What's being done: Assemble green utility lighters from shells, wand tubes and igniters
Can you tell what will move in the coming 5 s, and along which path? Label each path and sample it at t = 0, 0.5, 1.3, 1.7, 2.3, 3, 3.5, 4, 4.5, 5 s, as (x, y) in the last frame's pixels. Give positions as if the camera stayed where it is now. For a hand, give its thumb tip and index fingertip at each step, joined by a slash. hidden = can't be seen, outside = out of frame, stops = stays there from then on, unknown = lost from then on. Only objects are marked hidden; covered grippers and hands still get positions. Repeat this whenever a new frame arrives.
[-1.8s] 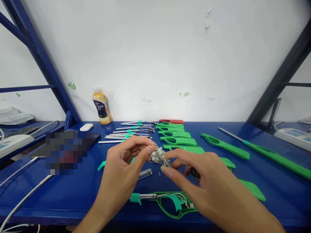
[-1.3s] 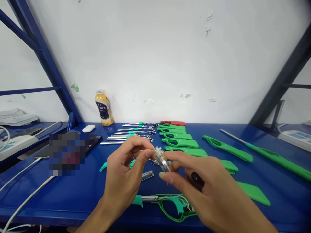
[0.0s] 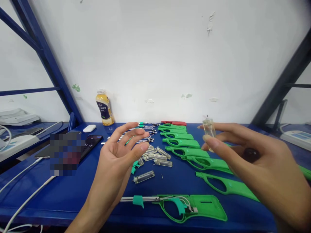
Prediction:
clear fuel tank: (209, 129) (205, 149) (194, 212) (194, 208) (202, 185) (199, 185) (199, 188) (198, 190) stops
green lighter body with metal wand: (183, 206) (183, 206) (179, 202) (179, 201) (182, 200) (184, 201) (183, 202) stops
small dark-handled screwdriver: (251, 155) (225, 164) (231, 176) (229, 174) (222, 196) (218, 195) (218, 200) (216, 200) hidden hidden
left hand: (149, 141)/(137, 124) (175, 178)/(187, 183) (171, 188)/(181, 187) (169, 188)/(181, 187) (173, 185)/(183, 187) (177, 186)/(184, 190) (177, 187)/(186, 190) (175, 189)/(185, 193) stops
right hand: (204, 138)/(203, 133) (202, 156)/(203, 165) (194, 195)/(184, 191) (196, 192)/(182, 185) (199, 193)/(192, 178) (199, 189)/(195, 186) (198, 195)/(193, 188) (198, 196)/(192, 186) (197, 197)/(192, 190) (195, 199)/(191, 191)

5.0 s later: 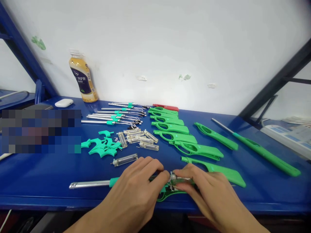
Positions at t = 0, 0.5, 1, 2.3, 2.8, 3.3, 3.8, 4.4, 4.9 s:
clear fuel tank: (180, 178) (183, 178) (185, 179) (184, 181) (187, 182) (188, 182) (186, 180) stops
green lighter body with metal wand: (164, 189) (166, 185) (168, 185) (169, 185) (169, 186) (170, 186) (171, 185) (168, 184) (167, 187)
green shell cover: (217, 170) (217, 170) (217, 170) (217, 170) (217, 170) (217, 170) (217, 170) (216, 172) (206, 175)
left hand: (157, 177)/(169, 180) (165, 190)/(169, 175) (164, 189)/(168, 182) (168, 191)/(174, 189) (169, 192)/(174, 187) (170, 191)/(173, 188) (166, 190)/(175, 187) (161, 190)/(172, 186) (146, 182)/(164, 164)
right hand: (178, 185)/(174, 176) (184, 184)/(174, 173) (190, 183)/(173, 176) (200, 188)/(172, 178) (200, 187)/(171, 179) (198, 190)/(174, 178) (202, 187)/(177, 173) (229, 179)/(219, 169) (227, 188)/(214, 171)

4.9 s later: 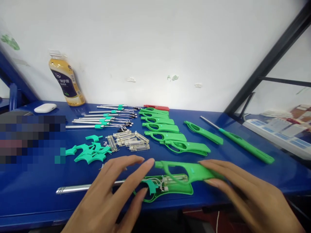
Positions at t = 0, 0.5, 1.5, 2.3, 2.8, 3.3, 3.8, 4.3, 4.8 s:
green lighter body with metal wand: (155, 188) (147, 190) (149, 189) (151, 194) (151, 198) (154, 206) (152, 202) (143, 184) (142, 183)
green shell cover: (193, 172) (164, 184) (164, 186) (168, 189) (168, 196) (171, 203) (169, 199) hidden hidden
small dark-handled screwdriver: hidden hidden hidden hidden hidden hidden hidden (191, 185) (181, 173)
left hand: (135, 185)/(152, 165) (112, 188)/(135, 177) (113, 188)/(138, 178) (103, 200)/(114, 180) (120, 197)/(129, 186) (101, 211)/(132, 190) (98, 209)/(132, 187) (121, 196)/(132, 172) (127, 192)/(139, 170)
right hand: (213, 182)/(202, 167) (182, 191)/(171, 177) (182, 191)/(168, 180) (191, 200)/(173, 184) (181, 205)/(172, 180) (176, 217)/(171, 194) (171, 209)/(167, 186) (168, 177)/(160, 175) (163, 170)/(170, 174)

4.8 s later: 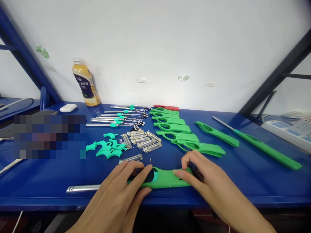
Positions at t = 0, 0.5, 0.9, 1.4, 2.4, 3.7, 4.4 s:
green lighter body with metal wand: (158, 179) (155, 180) (145, 180) (143, 180) (145, 178) stops
small dark-handled screwdriver: (195, 172) (196, 165) (200, 149) (200, 145) (191, 164) (181, 154) (180, 147)
tiny screw: (150, 159) (150, 159) hidden hidden (174, 168) (170, 169) (170, 171)
left hand: (144, 186)/(154, 166) (139, 185)/(149, 169) (127, 189)/(138, 170) (121, 186)/(138, 170) (123, 184)/(141, 168) (125, 186)/(140, 169) (127, 186)/(140, 169)
right hand: (176, 168)/(183, 172) (175, 157)/(179, 164) (147, 158)/(158, 163) (155, 158)/(162, 163) (180, 169)/(194, 175) (198, 105)/(216, 143) (191, 128)/(174, 138)

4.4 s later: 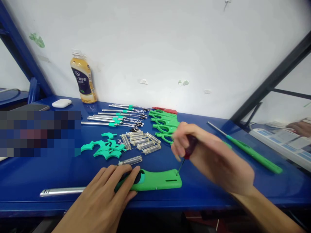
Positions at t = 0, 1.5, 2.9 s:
small dark-handled screwdriver: (189, 150) (204, 155) (205, 158)
right hand: (200, 132)/(183, 141) (196, 155)/(202, 140) (191, 158)/(204, 143)

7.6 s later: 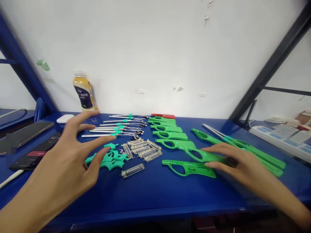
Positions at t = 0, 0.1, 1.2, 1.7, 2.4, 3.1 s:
small dark-handled screwdriver: (232, 162) (242, 161) (219, 184) (216, 196) stops
green shell cover: (210, 156) (218, 155) (222, 160) stops
green bottom shell half: (192, 168) (192, 168) (189, 175) (184, 191) stops
metal wand tube with teal collar and wires: (113, 135) (113, 135) (102, 136) (143, 189) (145, 186) (137, 188)
left hand: (103, 148)/(110, 140) (108, 142)/(112, 141) (88, 145)/(98, 135) (114, 198)/(138, 185) (115, 200)/(148, 184) (131, 193)/(147, 184)
right hand: (206, 164)/(202, 153) (216, 162)/(213, 152) (196, 181)/(189, 171) (191, 197)/(182, 181) (191, 197)/(184, 183) (191, 195)/(183, 180)

